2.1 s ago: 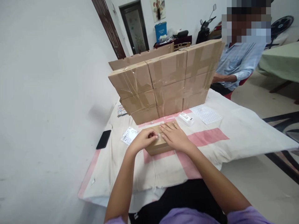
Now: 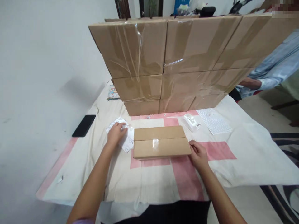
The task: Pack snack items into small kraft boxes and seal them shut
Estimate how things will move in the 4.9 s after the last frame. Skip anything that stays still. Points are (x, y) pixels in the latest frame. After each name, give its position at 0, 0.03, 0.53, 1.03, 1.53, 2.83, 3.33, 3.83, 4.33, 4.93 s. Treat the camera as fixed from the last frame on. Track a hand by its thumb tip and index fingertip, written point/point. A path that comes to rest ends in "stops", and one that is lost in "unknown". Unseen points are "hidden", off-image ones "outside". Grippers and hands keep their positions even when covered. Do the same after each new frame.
small kraft box: (161, 142) (161, 142) (165, 142) (169, 140) stops
white sticker sheet, mostly used: (123, 135) (124, 135) (126, 134) (126, 133) (119, 140) (109, 147) (110, 141) (111, 149) stops
left hand: (126, 128)/(125, 124) (126, 127)/(126, 124) (128, 127)/(128, 127) (128, 125)/(129, 124) (123, 130)/(124, 130) (116, 130)/(112, 133) (114, 126)/(111, 129) (117, 131)/(116, 133) (120, 132)/(118, 135) (121, 137)/(118, 136)
right hand: (188, 146)/(186, 148) (188, 146)/(186, 148) (186, 150)/(186, 148) (189, 152)/(187, 150) (119, 221)/(112, 207) (111, 150)/(114, 142) (111, 151)/(114, 142) (116, 138)/(118, 131) (117, 136)/(120, 138) (118, 136)/(124, 136)

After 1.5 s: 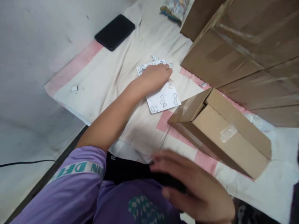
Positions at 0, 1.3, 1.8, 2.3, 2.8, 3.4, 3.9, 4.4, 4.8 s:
white sticker sheet, mostly used: (160, 90) (143, 91) (148, 84) (145, 95) stops
small white sticker: hidden hidden hidden (165, 80) (167, 84) (170, 86) (167, 85) (168, 85) (166, 87)
left hand: (166, 81)/(166, 82) (156, 74)/(153, 75) (162, 67)/(156, 68) (167, 77)/(164, 79) (174, 83)/(165, 83) (173, 90)/(165, 85) (174, 86)/(163, 83) (176, 80)/(175, 74) (178, 77)/(176, 69)
right hand: (158, 192)/(148, 169) (141, 96)/(148, 89) (141, 96)/(149, 88) (159, 86)/(167, 77) (164, 85)/(166, 90) (167, 85)/(173, 90) (167, 84)/(170, 83) (168, 85)/(166, 90) (168, 87)/(167, 90)

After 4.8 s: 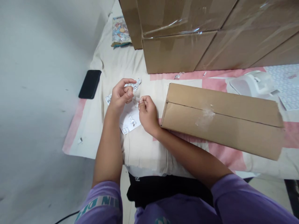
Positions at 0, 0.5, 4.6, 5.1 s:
small kraft box: (221, 119) (221, 119) (235, 127) outside
small white sticker: (138, 101) (139, 101) (240, 131) (274, 145)
right hand: (140, 100)/(141, 103) (140, 100)/(141, 104) (245, 137)/(235, 135) (263, 180)/(285, 124)

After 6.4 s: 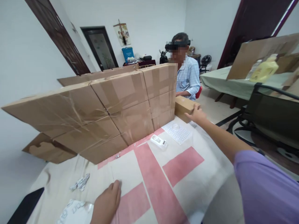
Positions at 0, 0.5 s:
small kraft box: (186, 108) (173, 111)
left hand: (116, 189)/(119, 187) (107, 182)/(113, 184)
right hand: (185, 111)/(195, 104) (148, 122)/(147, 114)

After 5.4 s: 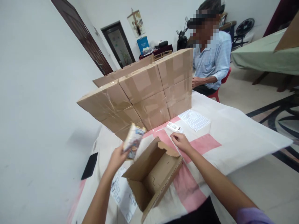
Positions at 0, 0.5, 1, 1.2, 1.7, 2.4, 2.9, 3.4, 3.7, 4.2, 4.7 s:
small kraft box: (153, 175) (153, 175) (153, 175) (153, 175) (157, 167) (149, 165) (150, 169) (149, 163) (147, 163) (142, 154) (145, 154)
colorful snack packet: (134, 141) (154, 174) (165, 175) (169, 176) (159, 173) (143, 154) stops
left hand: (131, 148)/(132, 144) (144, 180)/(147, 179) (152, 182)/(156, 173) (156, 186)/(158, 176) (145, 171)/(148, 165) (133, 171)/(136, 158) (141, 193)/(146, 165) (148, 170)/(146, 157) (162, 179)/(154, 163) (154, 164)/(150, 154) (151, 158)/(147, 153)
right hand: (172, 137)/(171, 139) (172, 137)/(171, 139) (172, 137)/(171, 139) (171, 137)/(171, 139) (170, 137)/(169, 139) (167, 153)/(160, 146) (182, 183)/(168, 147) (169, 158)/(169, 145) (169, 158)/(165, 151) (163, 143)/(160, 144) (177, 123)/(179, 128)

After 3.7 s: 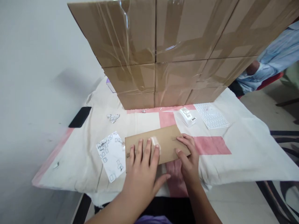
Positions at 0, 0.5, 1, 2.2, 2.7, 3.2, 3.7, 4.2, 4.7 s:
small kraft box: (154, 147) (149, 133) (152, 134) (145, 134) stops
white tape dispenser: (188, 116) (188, 116) (188, 116) (197, 121) (199, 123) (199, 123) (200, 124) (196, 120) (196, 120)
left hand: (163, 167)/(157, 147) (157, 147)/(155, 135) (157, 140)/(153, 133) (201, 128)/(191, 112) (202, 128)/(194, 112) (199, 127)/(194, 113) (200, 129)/(195, 114) (206, 127)/(206, 126) (222, 131)/(221, 130)
right hand: (178, 149)/(177, 140) (177, 130)/(172, 129) (195, 113)/(194, 120) (199, 114)/(200, 122) (205, 125)/(212, 135) (204, 129)/(210, 137) (205, 131)/(209, 139) (213, 129)/(203, 131) unknown

